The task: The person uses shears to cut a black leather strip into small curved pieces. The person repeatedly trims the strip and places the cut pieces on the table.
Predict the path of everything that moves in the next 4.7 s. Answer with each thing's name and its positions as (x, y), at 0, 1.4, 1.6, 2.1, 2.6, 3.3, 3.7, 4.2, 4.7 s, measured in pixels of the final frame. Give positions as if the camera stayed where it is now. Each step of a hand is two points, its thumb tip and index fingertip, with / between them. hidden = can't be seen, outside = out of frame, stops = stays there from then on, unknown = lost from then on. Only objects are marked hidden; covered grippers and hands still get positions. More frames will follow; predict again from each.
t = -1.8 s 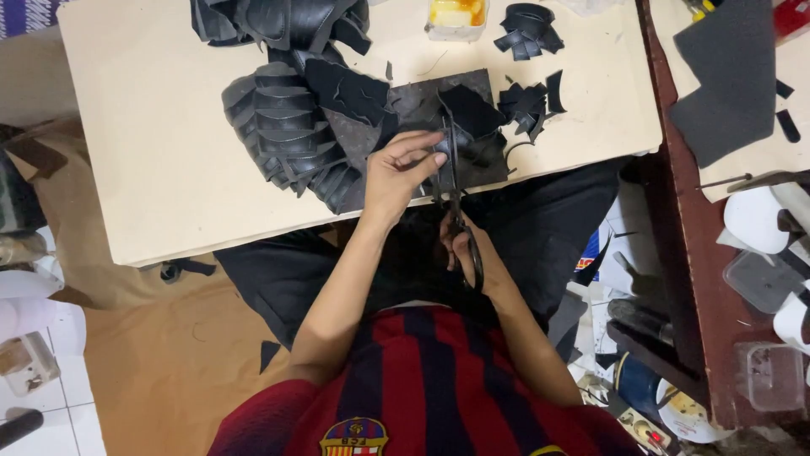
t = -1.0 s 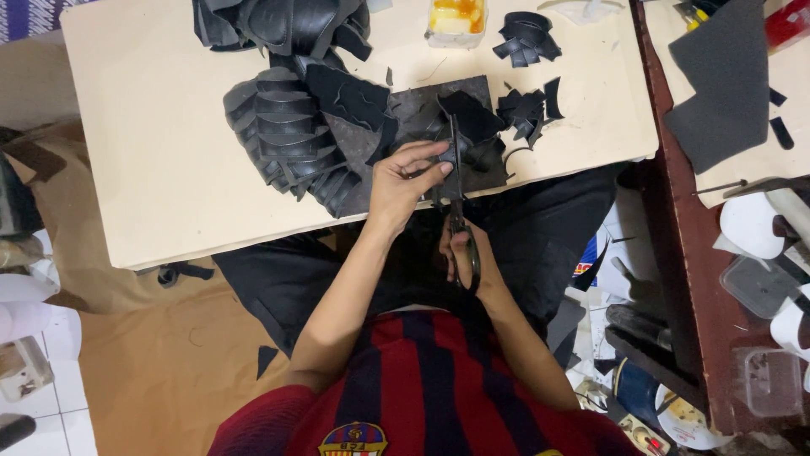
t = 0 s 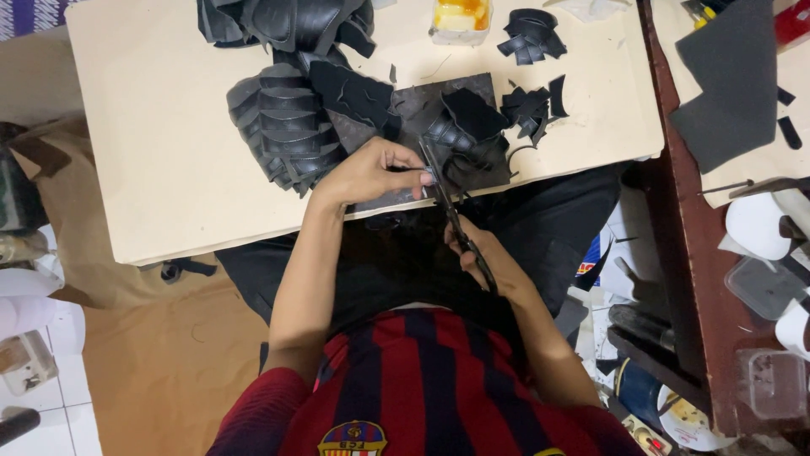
large black shears: (451, 210) (603, 132) (610, 135) (606, 107) (628, 98) (641, 118) (651, 123) (653, 118) (621, 99)
small curved leather piece: (418, 172) (536, 138) (554, 124) (557, 107) (561, 102) (574, 115) (584, 117) (588, 112) (555, 114)
bunch of cut leather pieces: (526, 110) (526, 110) (526, 110) (526, 110) (526, 110) (526, 110) (535, 105) (549, 102) (542, 105)
left hand: (429, 185)/(427, 188) (442, 127)/(471, 109) (449, 127)/(475, 116) (433, 134)/(458, 126) (517, 129)/(517, 105) (517, 39)/(517, 49) (506, 93)/(522, 81) (533, 95)/(542, 81) (513, 108)/(518, 86)
right hand: (467, 256)/(439, 231) (539, 153)/(561, 156) (556, 138)/(578, 143) (545, 125)/(563, 129) (564, 117)/(583, 125) (577, 137)/(599, 144) (586, 139)/(606, 148) (591, 132)/(607, 141) (559, 121)/(580, 122)

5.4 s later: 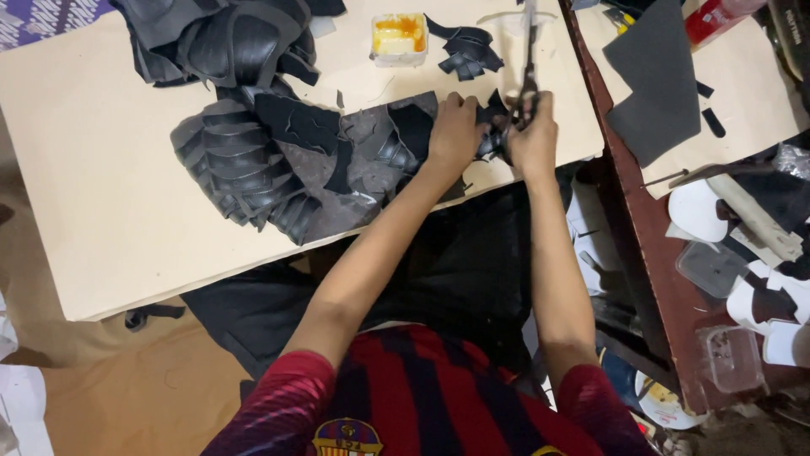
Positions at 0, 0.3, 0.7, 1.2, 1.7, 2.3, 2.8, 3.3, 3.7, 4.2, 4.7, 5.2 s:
large black shears: (529, 73) (514, 62) (563, 60) (539, 76) (560, 74) (593, 116) (566, 121) (563, 103) (556, 102) (555, 101) (585, 126) (482, 226)
wide black leather strip: (411, 128) (411, 128) (411, 128) (411, 128) (411, 128) (411, 128) (411, 128) (411, 128) (411, 128) (411, 128) (418, 116) (392, 111)
bunch of cut leather pieces: (491, 129) (489, 126) (495, 122) (493, 123) (491, 114) (499, 120) (491, 118) (492, 119) (492, 119) (502, 117) (501, 138) (501, 138)
left hand: (485, 125)/(474, 108) (474, 124)/(473, 100) (479, 105)/(479, 104) (472, 83)/(474, 67) (494, 137)/(495, 122) (501, 109)/(495, 104) (484, 101)/(477, 91) (465, 52)/(469, 53) (468, 49)/(484, 53) (507, 110)/(503, 101) (427, 152)/(425, 133) (375, 121)/(325, 62)
right hand: (494, 112)/(522, 102) (504, 111)/(516, 95) (511, 85)/(532, 89) (529, 116)/(539, 111) (531, 99)/(552, 98) (519, 119)/(545, 127) (526, 117)/(535, 124) (552, 135)/(575, 131) (550, 134)/(570, 125) (545, 135)/(569, 126) (561, 143)/(582, 142) (481, 252)/(458, 230)

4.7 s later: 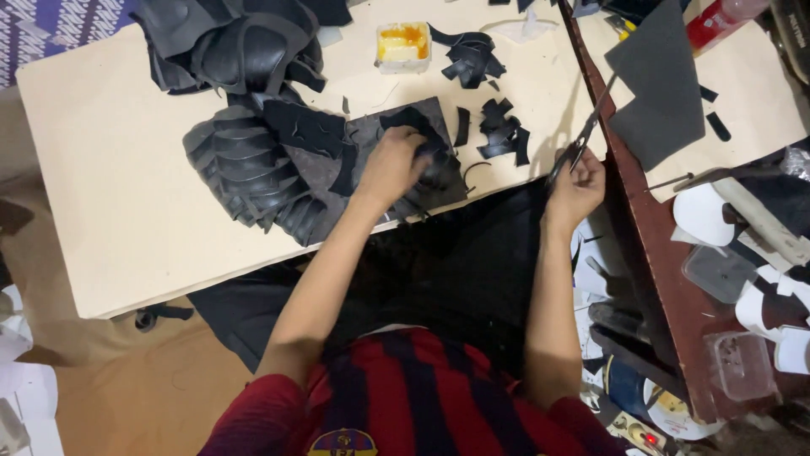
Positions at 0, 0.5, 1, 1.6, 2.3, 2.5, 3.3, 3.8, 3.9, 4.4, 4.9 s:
large black shears: (585, 134) (480, 235) (430, 276) (424, 262) (426, 263) (425, 259) (416, 238) (417, 227) (416, 224) (410, 222) (413, 215)
wide black leather strip: (413, 128) (382, 122) (377, 208) (389, 220) (395, 208) (399, 206) (406, 200) (400, 197) (398, 198) hidden hidden
left hand: (427, 162)/(425, 143) (371, 133)/(324, 77) (398, 208)/(382, 165) (407, 214)/(390, 174) (405, 218)/(391, 177) (408, 218)/(393, 177) (409, 223)/(394, 182) (401, 223)/(389, 183) (401, 224)/(391, 183) (382, 168)/(385, 175) (389, 176)/(390, 180)
right hand: (561, 151)/(582, 150) (479, 260)/(457, 238) (428, 327)/(409, 282) (431, 310)/(408, 272) (441, 299)/(411, 285) (439, 300)/(412, 283) (413, 267)/(403, 273) (421, 245)/(405, 263) (419, 240)/(408, 260) (414, 243)/(393, 240) (421, 240)/(393, 222)

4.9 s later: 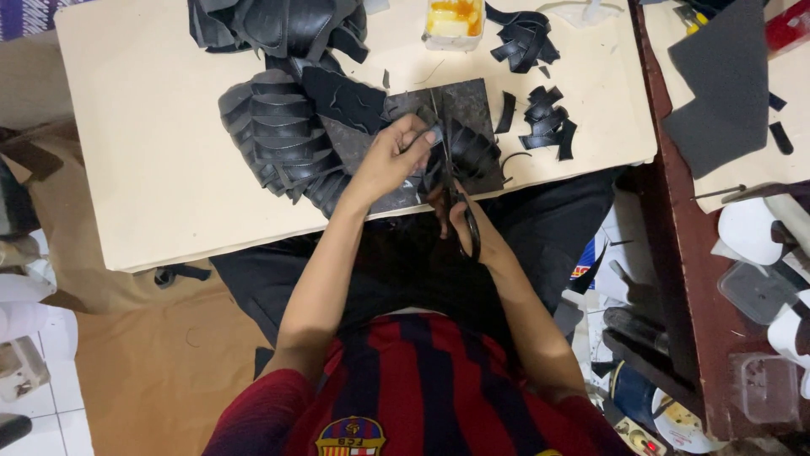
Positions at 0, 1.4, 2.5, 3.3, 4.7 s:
large black shears: (452, 180) (472, 124) (433, 209) (440, 215) (453, 199)
small curved leather piece: (430, 136) (416, 138) (404, 143) (416, 154) (395, 140)
left hand: (434, 135)/(434, 140) (407, 146)/(399, 128) (412, 162)/(399, 124) (424, 176)/(408, 134) (396, 138)/(406, 142)
right hand: (460, 204)/(429, 187) (416, 158)/(437, 152) (448, 258)/(421, 244) (452, 254)/(430, 255) (457, 231)/(438, 230)

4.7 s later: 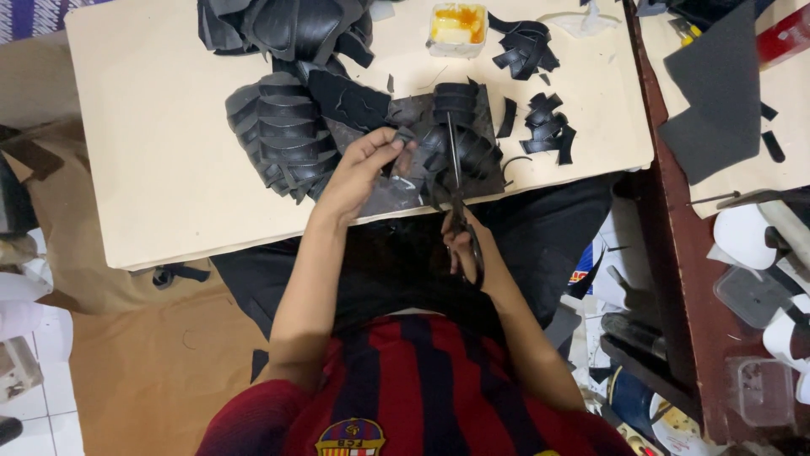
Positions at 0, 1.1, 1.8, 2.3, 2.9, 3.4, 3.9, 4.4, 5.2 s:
large black shears: (457, 203) (454, 222) (449, 219) (463, 193) (529, 115) (579, 81) (572, 160) (583, 163) (572, 175)
wide black leather strip: (454, 103) (454, 103) (454, 103) (454, 103) (454, 103) (454, 103) (454, 103) (465, 89) (483, 67)
small curved leather piece: (401, 143) (412, 179) (412, 183) (413, 140) (493, 147) (539, 96) hidden hidden hidden
narrow curved leather piece: (508, 118) (508, 118) (508, 118) (508, 118) (508, 118) (508, 118) (521, 97) (485, 59) hidden
left hand: (402, 142)/(412, 145) (428, 188)/(423, 193) (426, 195)/(424, 200) (407, 147)/(415, 155) (422, 146)/(421, 144) (448, 122)/(454, 108) (529, 114)/(507, 91) (487, 79)/(478, 84) (479, 96)/(442, 84)
right hand: (461, 233)/(441, 233) (473, 270)/(440, 227) (475, 260)/(436, 220) (449, 208)/(458, 214) (487, 139)/(514, 124) (542, 101)/(558, 94) (529, 174)/(540, 175) (545, 168)/(560, 175) (534, 189)/(545, 193)

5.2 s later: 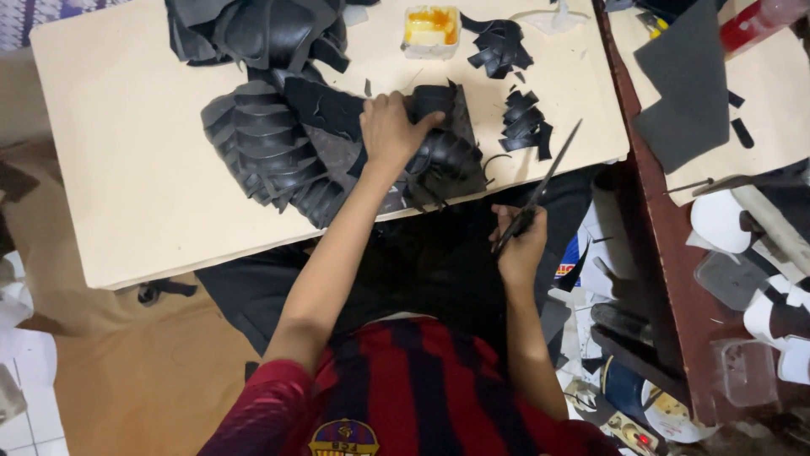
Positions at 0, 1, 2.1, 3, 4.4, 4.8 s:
large black shears: (538, 193) (417, 243) (423, 240) (424, 239) (420, 199) (432, 219)
wide black leather strip: (434, 101) (397, 149) (399, 180) (401, 181) (450, 193) (450, 193)
small curved leather piece: hidden hidden hidden hidden (376, 154) (384, 168)
left hand: (441, 119)/(404, 109) (392, 160)/(384, 138) (401, 190)/(387, 158) (409, 194)/(393, 158) (367, 160)/(374, 154) (390, 173)/(392, 171)
right hand: (502, 208)/(513, 212) (418, 274)/(404, 264) (440, 293)/(414, 274) (434, 276)/(414, 275) (407, 218)/(412, 227) (448, 250)/(418, 230)

